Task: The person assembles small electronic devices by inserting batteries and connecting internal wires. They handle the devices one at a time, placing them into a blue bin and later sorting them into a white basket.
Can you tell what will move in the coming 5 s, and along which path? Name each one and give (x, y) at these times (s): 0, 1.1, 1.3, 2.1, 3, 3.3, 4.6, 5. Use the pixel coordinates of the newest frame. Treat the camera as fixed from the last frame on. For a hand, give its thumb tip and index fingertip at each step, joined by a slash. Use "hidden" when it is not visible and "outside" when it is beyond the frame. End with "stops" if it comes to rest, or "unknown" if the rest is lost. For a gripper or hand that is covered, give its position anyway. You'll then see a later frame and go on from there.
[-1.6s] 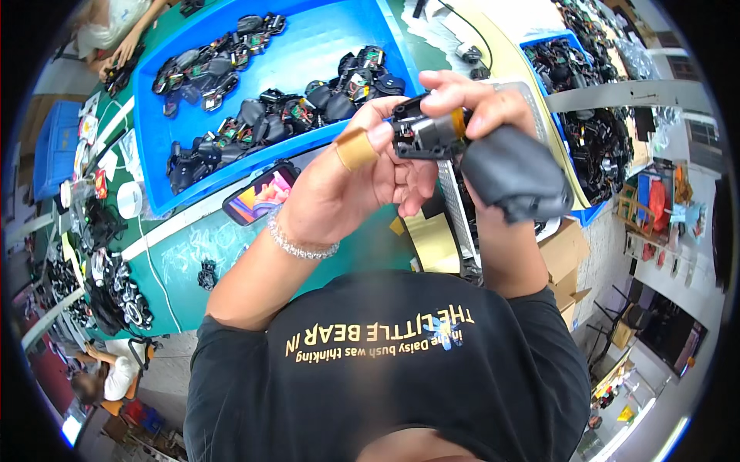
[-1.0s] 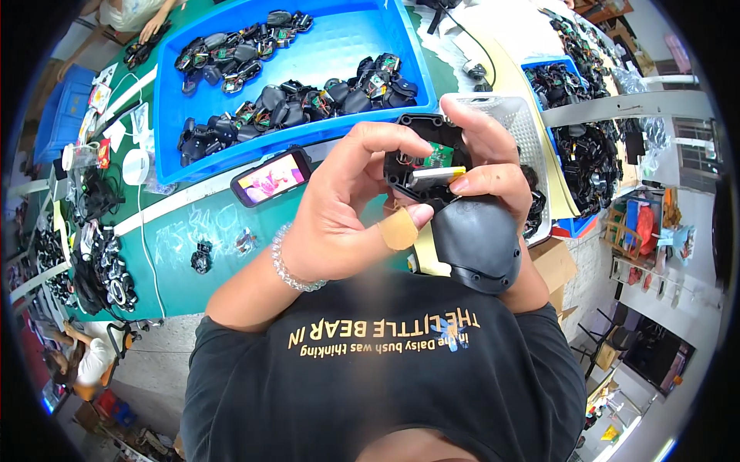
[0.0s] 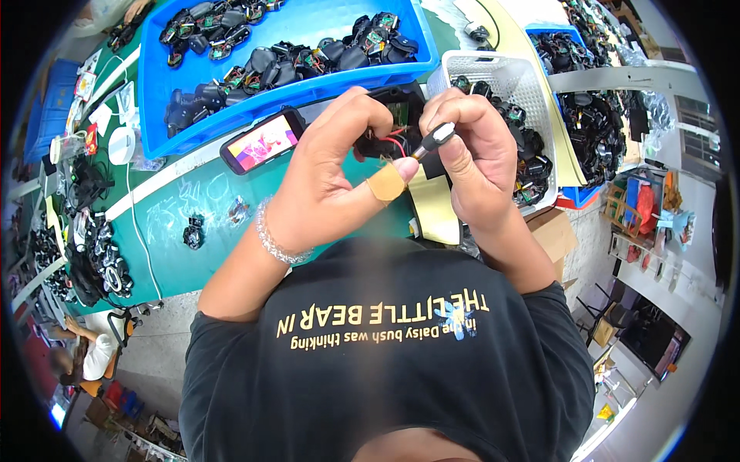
black device with wired battery: (393, 127) (376, 200) (367, 212) (335, 205) (350, 151) (347, 145) (342, 138) (351, 138)
black foam adhesive strip: hidden hidden hidden hidden (355, 116) (351, 134) (357, 149) (347, 159)
left hand: (406, 162)/(383, 138) (366, 186)/(374, 187) (356, 196)/(362, 197) (318, 188)/(325, 187) (341, 140)/(324, 150) (347, 151)/(333, 145) (343, 162)/(347, 141) (338, 162)/(341, 142)
right hand: (436, 145)/(429, 128) (386, 182)/(390, 172) (423, 182)/(431, 170) (438, 171)/(443, 169) (370, 120)/(365, 98) (359, 140)/(365, 122) (344, 159)/(353, 132) (356, 160)/(368, 125)

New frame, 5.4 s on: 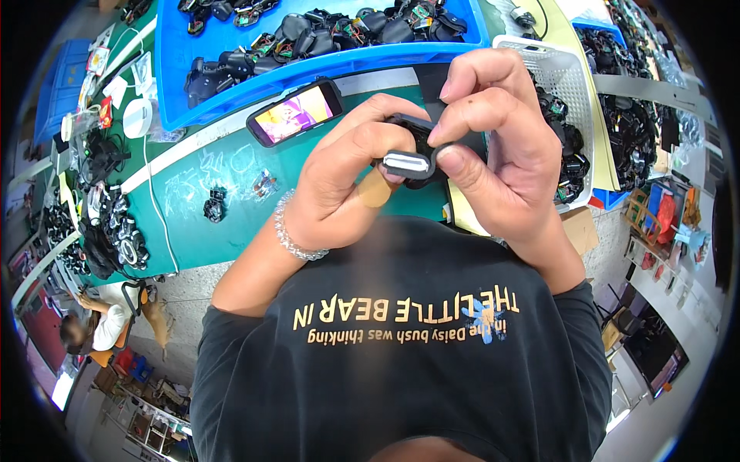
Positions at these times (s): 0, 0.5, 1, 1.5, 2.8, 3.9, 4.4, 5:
black device with wired battery: (414, 139) (426, 231) (420, 203) (401, 112) (379, 93) (393, 107) (390, 94) (386, 97)
black foam adhesive strip: (410, 173) (419, 241) (426, 166) (456, 100) hidden hidden hidden hidden
left hand: (396, 167)/(415, 157) (393, 235)/(439, 219) (415, 162)/(438, 158) (385, 112)/(382, 76) (374, 97)/(364, 76) (392, 110)/(397, 66) (375, 114)/(389, 84) (391, 95)/(372, 63)
right hand: (429, 166)/(439, 138) (434, 269)/(393, 215) (438, 199)/(424, 147) (442, 106)/(451, 89) (426, 115)/(425, 112) (433, 89)/(424, 71) (414, 100)/(413, 86) (402, 88)/(407, 81)

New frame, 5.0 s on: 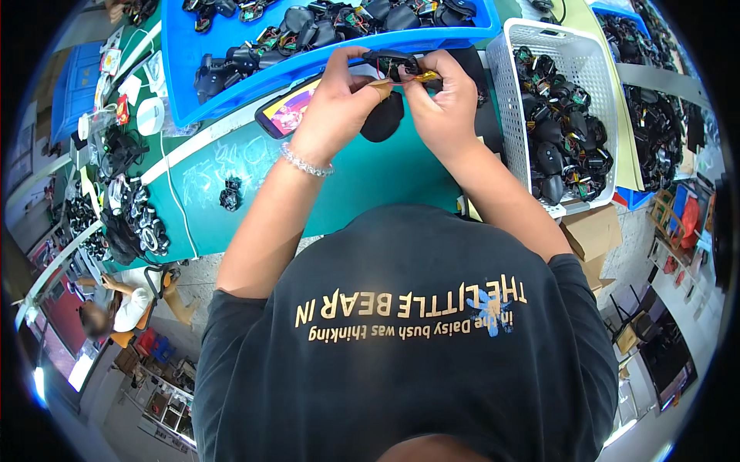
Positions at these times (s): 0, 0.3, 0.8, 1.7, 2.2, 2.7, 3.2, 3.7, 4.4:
black device with wired battery: (386, 88) (388, 104) (381, 117) (397, 131) (379, 123) (378, 119) (379, 116) (384, 116) (388, 123)
left hand: (390, 86)/(372, 53) (389, 91)/(389, 80) (382, 105)/(378, 101) (404, 106)/(398, 93) (382, 108)/(372, 93) (381, 109)/(372, 88) (384, 109)/(373, 85) (385, 108)/(376, 84) (387, 103)/(386, 78)
right hand: (402, 78)/(408, 70) (394, 99)/(394, 90) (418, 94)/(397, 75) (384, 68)/(381, 54) (381, 98)/(381, 86) (379, 97)/(383, 89) (380, 95)/(387, 89) (387, 88)/(390, 79) (392, 73)/(406, 68)

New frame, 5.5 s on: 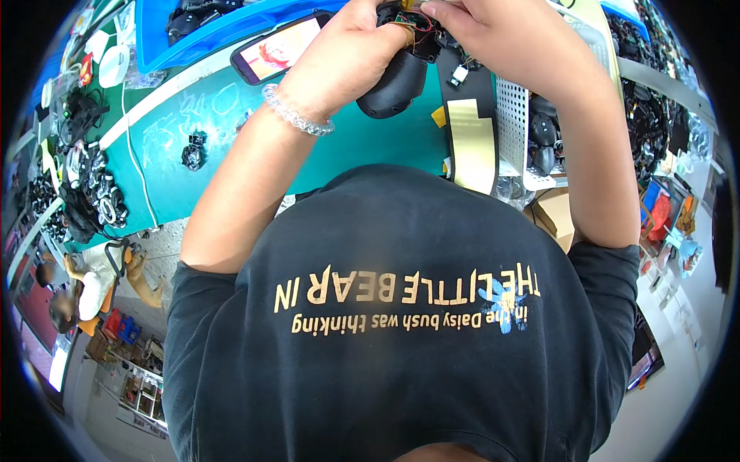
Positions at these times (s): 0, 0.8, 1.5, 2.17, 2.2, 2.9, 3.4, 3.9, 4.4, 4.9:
black device with wired battery: (402, 55) (401, 69) (414, 102) (432, 122) (433, 123) (448, 126) (392, 55) outside outside outside
left hand: (408, 29)/(401, 15) (407, 41)/(413, 25) (418, 77)/(440, 65) (422, 125)/(420, 80) (423, 127)/(419, 81) (423, 147)/(442, 97) (398, 37)/(378, 24) outside outside outside
right hand: (436, 2)/(446, 1) (434, 28)/(442, 19) (445, 48)/(449, 59) (477, 112)/(464, 122) (476, 115)/(465, 124) (459, 144)/(457, 124) (395, 45)/(397, 40) outside (542, 36)/(552, 24) (563, 65)/(571, 53)

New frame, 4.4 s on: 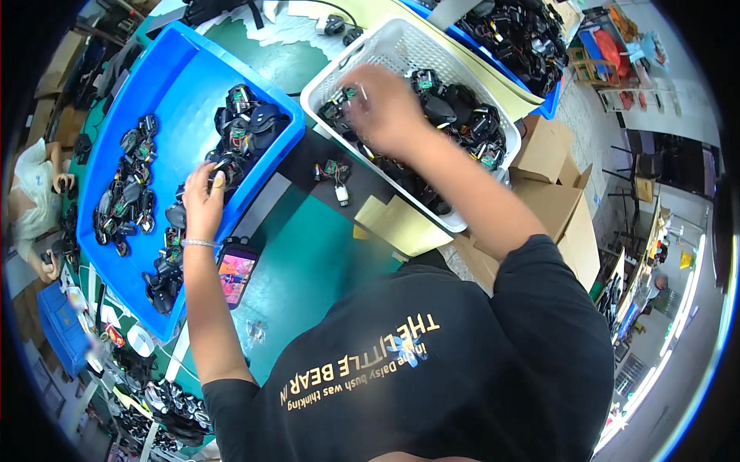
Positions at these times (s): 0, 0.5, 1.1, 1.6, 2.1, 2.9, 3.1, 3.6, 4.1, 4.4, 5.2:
black device with wired battery: (224, 176) (231, 155) hidden hidden hidden hidden hidden hidden hidden hidden hidden
black device with wired battery: hidden (402, 76) (345, 281) (312, 252) (311, 225) (292, 280) (306, 288) (353, 282) (363, 298) (340, 281) (294, 263)
black device with wired battery: hidden hidden hidden (339, 115) (354, 153) (380, 140) stops
left hand: (220, 174)/(213, 164) (223, 161)/(222, 149) (320, 232)/(358, 228) (263, 242)/(311, 213) (259, 215)/(308, 183) (232, 281)/(285, 240) (263, 300)/(288, 248) (351, 287)/(341, 242) (367, 292)/(369, 274) (340, 261)/(339, 242) (278, 255)/(292, 236)
right hand: (349, 107)/(345, 85) (401, 85)/(396, 66) (359, 288)/(341, 269) (344, 126)/(338, 108) (403, 163)/(363, 141) (339, 211)/(329, 186) (324, 231)/(319, 233) (330, 258)/(324, 249) (304, 260)/(289, 252) (310, 245)/(301, 233) (305, 238)/(298, 228)

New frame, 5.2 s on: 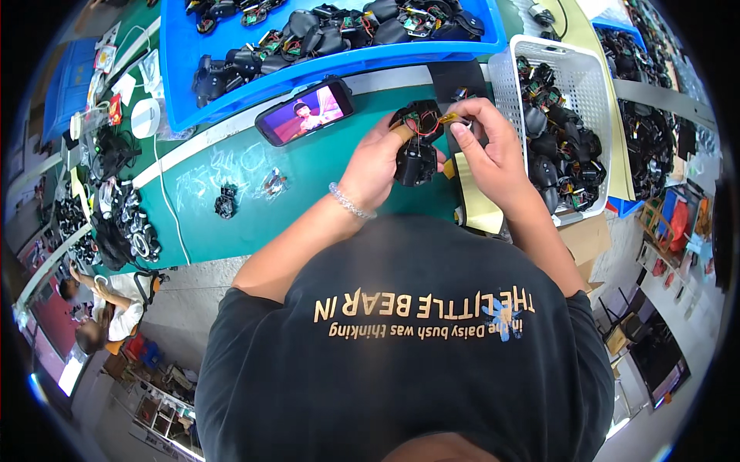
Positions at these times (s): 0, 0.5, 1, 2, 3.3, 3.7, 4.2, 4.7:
black device with wired battery: (417, 139) (408, 126) (421, 150) (414, 161) (430, 163) (409, 200) (424, 221) (417, 223)
left hand: (410, 120)/(429, 118) (409, 109)/(419, 100) (416, 135)/(432, 109) (413, 142)/(424, 130) (424, 148)/(430, 108) (413, 187)/(430, 170) (437, 199)/(435, 208) (422, 191)/(428, 202)
right hand: (456, 126)/(455, 114) (444, 125)/(447, 109) (439, 122)/(445, 111) (427, 130)/(434, 123) (433, 139)/(456, 109) (435, 164)/(437, 155) (470, 168)/(482, 152) (487, 163)/(488, 154)

